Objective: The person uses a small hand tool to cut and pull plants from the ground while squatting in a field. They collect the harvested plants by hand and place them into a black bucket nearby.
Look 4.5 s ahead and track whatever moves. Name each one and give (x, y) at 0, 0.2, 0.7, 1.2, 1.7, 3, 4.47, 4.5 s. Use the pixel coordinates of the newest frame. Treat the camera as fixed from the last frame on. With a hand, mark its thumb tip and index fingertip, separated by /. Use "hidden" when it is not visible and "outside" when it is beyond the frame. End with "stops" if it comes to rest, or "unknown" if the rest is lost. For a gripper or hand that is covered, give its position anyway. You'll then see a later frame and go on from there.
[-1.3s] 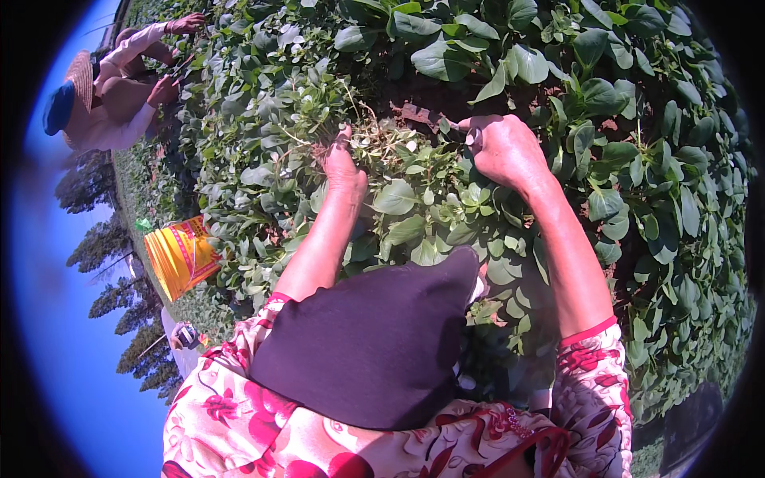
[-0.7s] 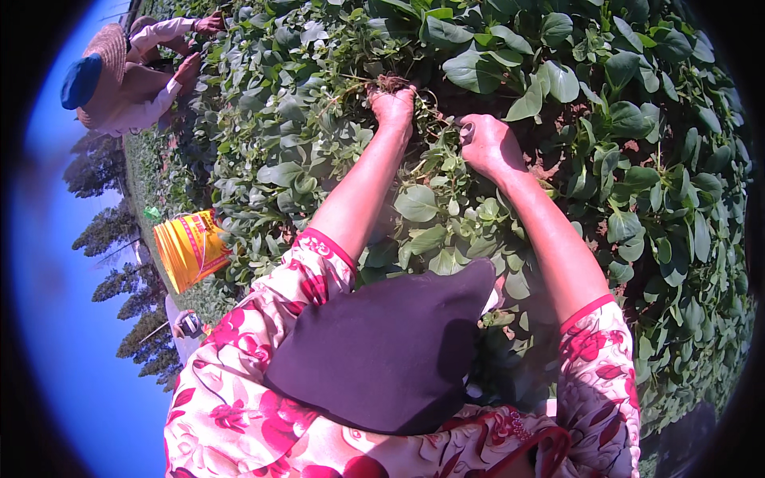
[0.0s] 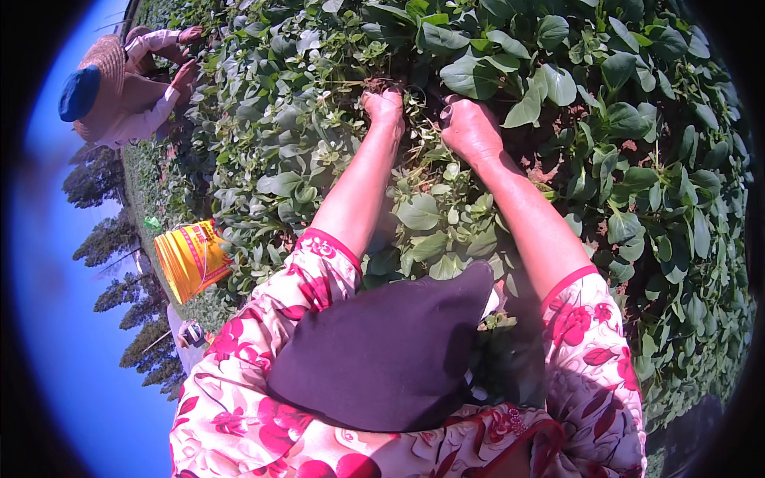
small metal hand weeding tool: (440, 105) (430, 105) (430, 94) (426, 136) (506, 157) (484, 179) (488, 154) (493, 150)
bunch of small-leaved weeds with roots: (361, 93) (368, 78) (359, 113) (359, 121) (367, 126) (379, 148) (353, 137) (354, 135)
left hand: (404, 79)/(376, 77) (398, 72)/(385, 78) (373, 89)/(379, 85) (369, 105)/(378, 104) (377, 111)/(385, 117) (398, 144)/(406, 130) (366, 136)/(357, 110) (365, 131)/(354, 105)
right hand: (447, 123)/(447, 113) (442, 122)/(440, 109) (440, 106)/(435, 101) (451, 170)/(446, 152) (544, 185)/(528, 166) (513, 208)/(506, 195) (511, 180)/(502, 164) (524, 180)/(517, 164)

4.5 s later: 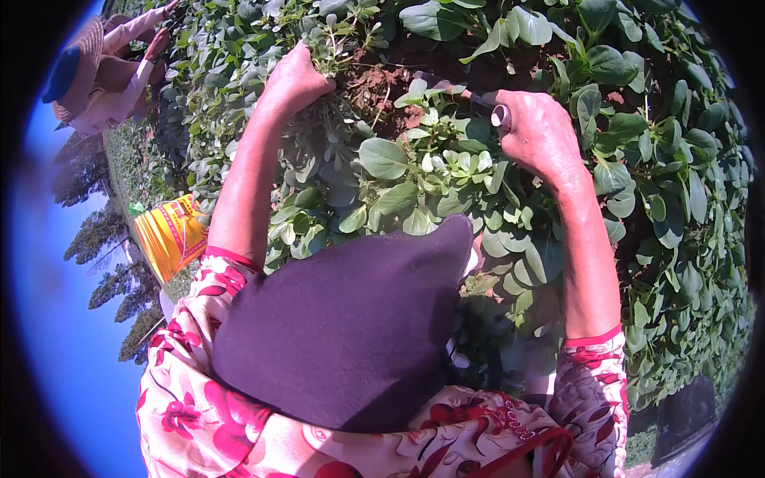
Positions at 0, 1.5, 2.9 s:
small metal hand weeding tool: (471, 96) (552, 180) (533, 159)
bunch of small-leaved weeds with roots: (320, 84) (363, 91) (363, 91)
left hand: (334, 81)/(324, 56) (514, 156)/(520, 140) (488, 143)/(479, 143)
right hand: (505, 128)/(497, 112) (593, 227)/(583, 206) (556, 196)/(554, 180)

